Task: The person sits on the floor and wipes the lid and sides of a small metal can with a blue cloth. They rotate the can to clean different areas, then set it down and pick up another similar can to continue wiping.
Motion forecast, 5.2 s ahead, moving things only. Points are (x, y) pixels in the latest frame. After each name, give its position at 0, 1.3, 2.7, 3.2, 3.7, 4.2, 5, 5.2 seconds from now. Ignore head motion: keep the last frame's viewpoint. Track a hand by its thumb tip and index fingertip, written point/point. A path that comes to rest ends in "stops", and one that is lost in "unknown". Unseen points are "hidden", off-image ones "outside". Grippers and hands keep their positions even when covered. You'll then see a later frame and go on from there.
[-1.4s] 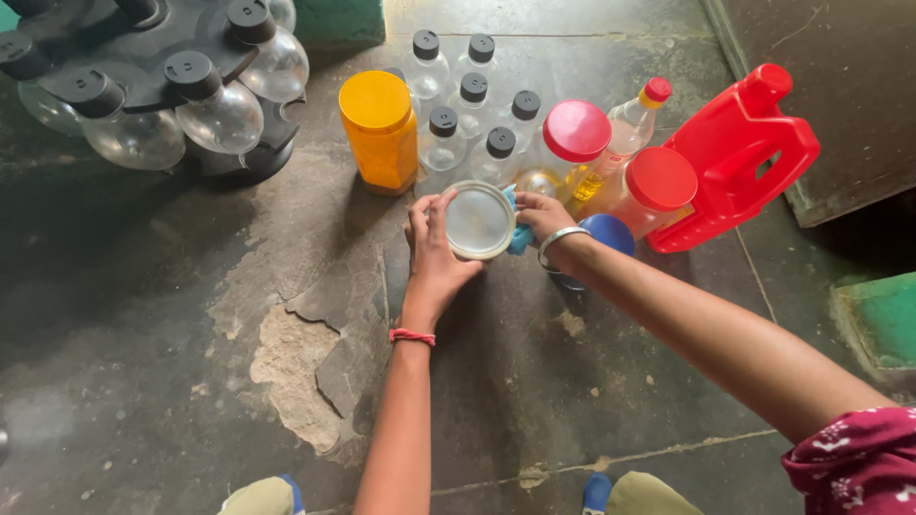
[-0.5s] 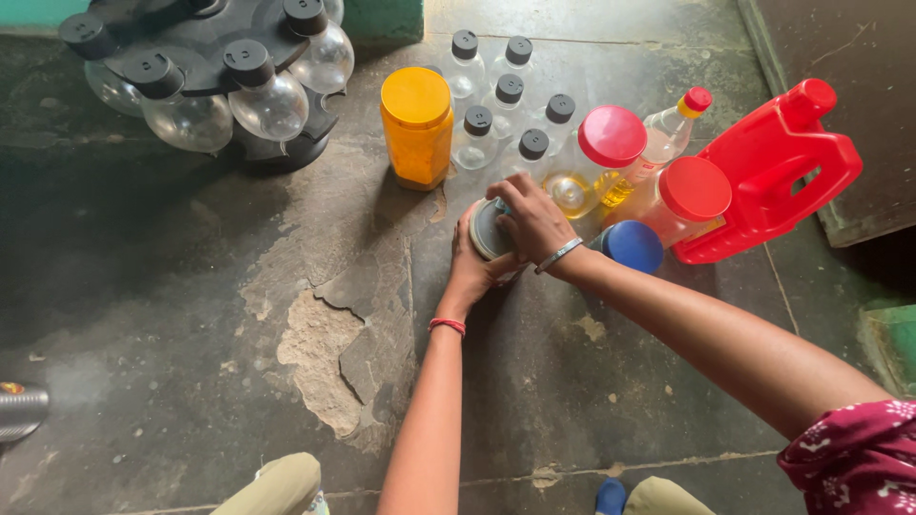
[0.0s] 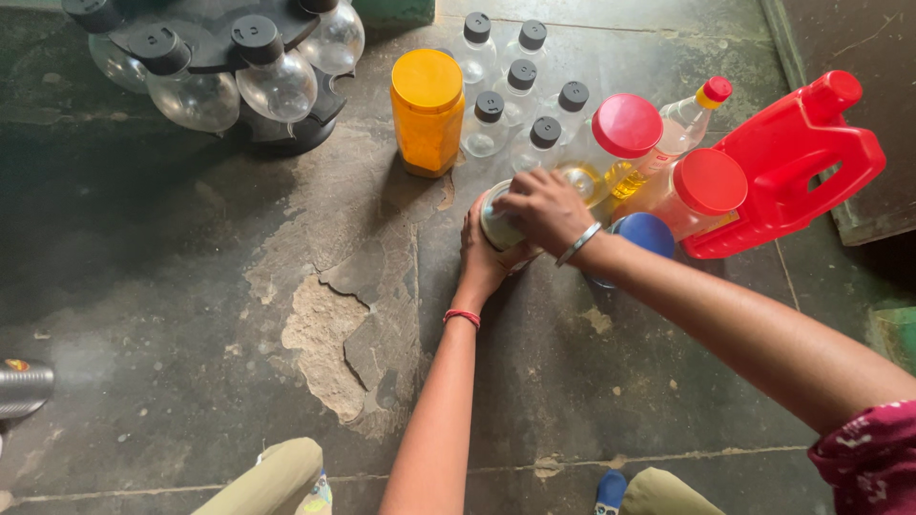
small metal can: (502, 222) (515, 229) (512, 230) (522, 229) (522, 222) (521, 221) (523, 224) (525, 216)
blue cloth: (499, 212) (532, 207) (530, 207) (522, 201) (522, 202) (528, 220) (518, 197) (517, 201)
left hand: (538, 244)/(488, 190) (511, 188)/(499, 184) (511, 194)/(497, 181) (539, 267)/(501, 173) (537, 263)/(499, 175) stops
right hand: (514, 218)/(503, 209) (542, 217)/(535, 197) (541, 219)/(534, 199) (531, 196)/(530, 193) (531, 197)/(532, 194) (537, 215)/(534, 214) (524, 198)/(520, 190) (512, 239)/(514, 232)

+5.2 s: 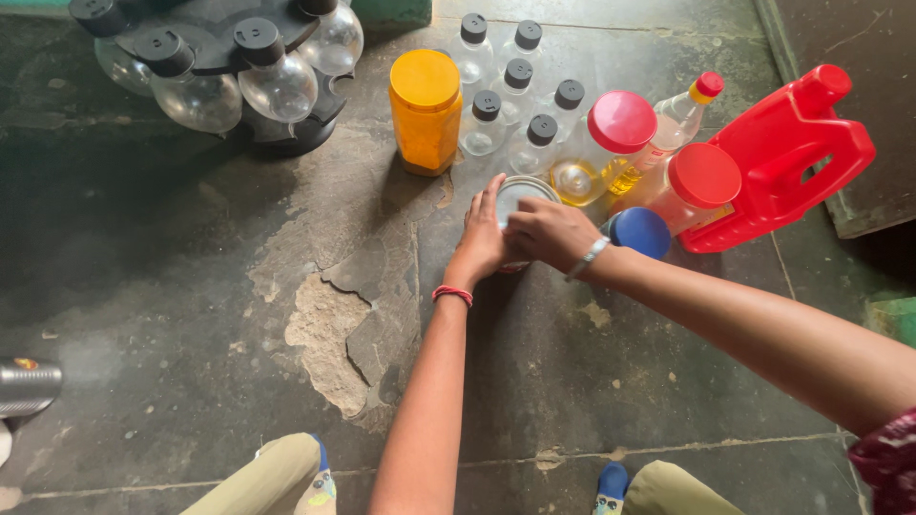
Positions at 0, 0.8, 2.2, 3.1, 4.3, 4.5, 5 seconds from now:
small metal can: (524, 212) (521, 208) (530, 216) (533, 207) (529, 218) (539, 223) (536, 222)
blue cloth: (515, 198) (511, 217) (558, 198) (572, 222) (547, 202) (527, 185) (516, 188)
left hand: (537, 254)/(498, 170) (534, 245)/(501, 168) (542, 255)/(510, 171) (564, 246)/(569, 201) (554, 229)/(557, 202) (534, 197)/(533, 175) (527, 202)/(526, 185)
right hand: (511, 235)/(513, 228) (531, 243)/(508, 224) (553, 203)/(556, 197) (559, 210)/(581, 185) (570, 195)/(556, 190) stops

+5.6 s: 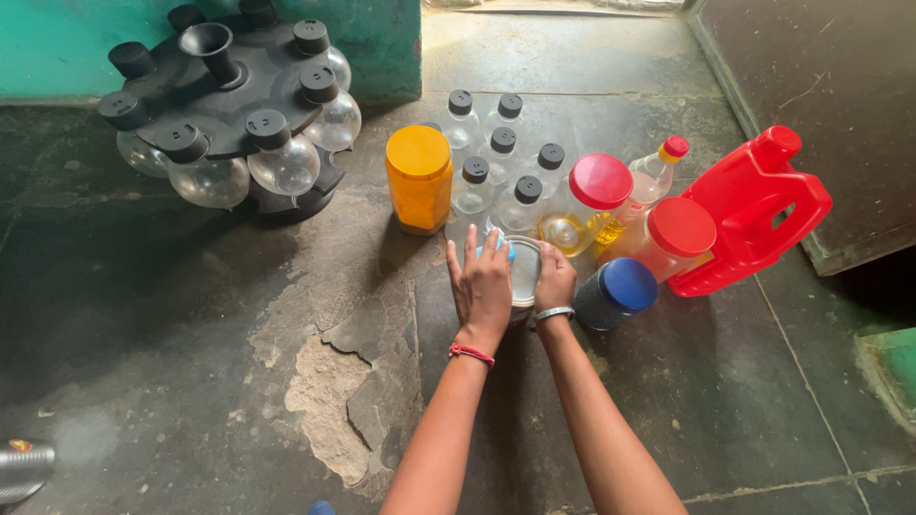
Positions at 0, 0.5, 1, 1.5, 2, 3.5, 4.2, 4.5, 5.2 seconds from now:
small metal can: (521, 275) (518, 273) (521, 275) (522, 276) (522, 274) (507, 265) (515, 273) (507, 265) (505, 262)
blue cloth: (498, 245) (496, 239) (500, 244) (499, 245) (505, 254) (512, 263) (491, 239) (511, 265) (516, 268)
left hand: (510, 257)/(505, 241) (506, 250)/(501, 232) (512, 261)/(508, 244) (511, 255)/(506, 241) (515, 271)/(512, 252) (523, 282)/(521, 267) (506, 256)/(501, 240) (521, 289)/(524, 269) (526, 282)/(526, 260)

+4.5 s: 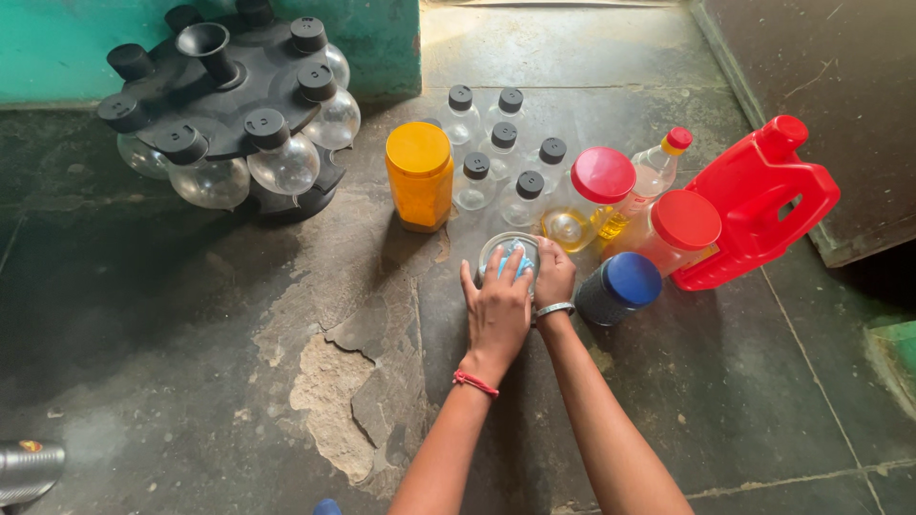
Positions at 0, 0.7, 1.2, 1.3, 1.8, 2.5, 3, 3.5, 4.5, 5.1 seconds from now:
blue cloth: (512, 262) (518, 265) (528, 263) (515, 252) (508, 250) (512, 252) (515, 254) (518, 253) (523, 264) (488, 255)
left hand: (523, 286)/(526, 265) (528, 279)/(527, 256) (531, 283)/(534, 269) (513, 270)/(516, 254) (506, 275)/(510, 253) (515, 272)/(517, 250) (505, 260)/(513, 249) (507, 260)/(515, 252) (518, 299)/(492, 222) (521, 295)/(467, 233)
right hand: (546, 240)/(532, 237) (547, 241)/(532, 237) (545, 239)/(530, 236) (546, 239)/(531, 237) (544, 241)/(530, 238) (546, 240)/(531, 237) (545, 239)/(531, 235) (546, 239)/(532, 236) (534, 280)/(524, 264) (493, 283)/(485, 269)

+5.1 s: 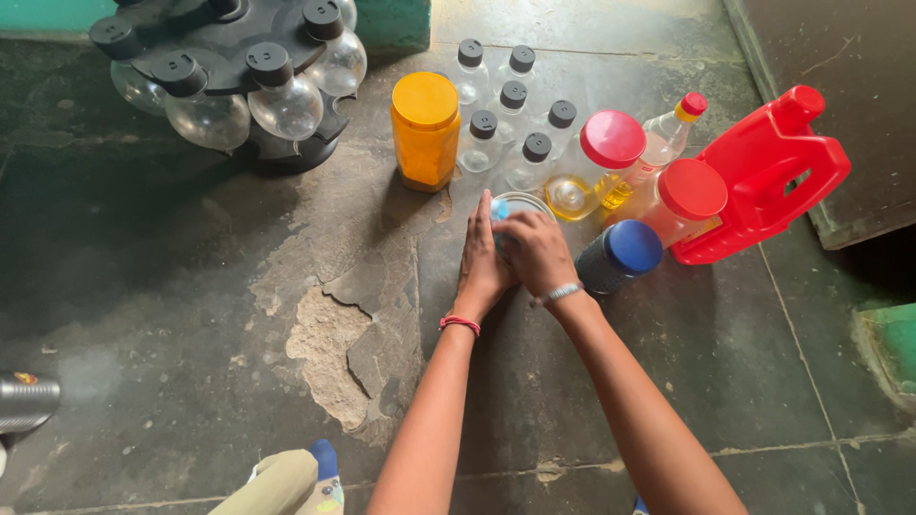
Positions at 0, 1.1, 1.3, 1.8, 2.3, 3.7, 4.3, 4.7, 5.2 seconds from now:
small metal can: (520, 227) (512, 236) (516, 233) (520, 247) (514, 245) (504, 241) stops
blue cloth: (501, 213) (505, 191) (514, 212) (514, 207) hidden hidden (509, 216) (516, 216) (541, 209)
left hand: (531, 256)/(481, 189) (539, 263)/(481, 197) (539, 265)/(481, 197) (485, 252)/(497, 175) (499, 269)/(550, 192) (483, 261)/(529, 181) (496, 268)/(521, 185) stops
right hand: (505, 242)/(498, 227) (539, 237)/(504, 209) (555, 250)/(514, 231) (526, 232)/(511, 221) (527, 242)/(517, 219) (511, 227)/(514, 216) (507, 246)/(498, 225) (510, 241)/(514, 225) (537, 225)/(536, 212)

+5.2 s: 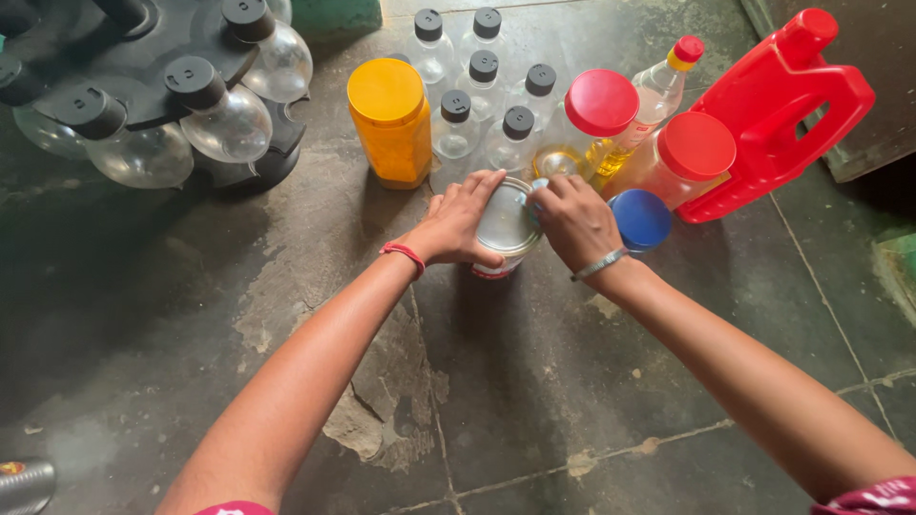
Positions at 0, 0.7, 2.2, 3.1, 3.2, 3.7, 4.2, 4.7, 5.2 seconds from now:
blue cloth: (537, 193) (541, 195) (537, 202) (525, 192) (536, 203) (529, 190) (516, 186) (549, 226) (550, 207)
left hand: (496, 266)/(502, 171) (512, 267)/(498, 169) (514, 268)/(499, 171) (514, 269)/(497, 172) (516, 269)/(496, 172) (514, 268)/(494, 172) (513, 271)/(500, 172) (522, 221)/(484, 174) (522, 231)/(481, 175)
right hand: (535, 211)/(531, 197) (538, 222)/(538, 211) (537, 212)/(535, 204) (529, 195)/(526, 192) (537, 205)/(536, 201) (530, 197)/(527, 186) (520, 187)/(519, 179) (544, 218)/(547, 206) (545, 195)/(546, 182)

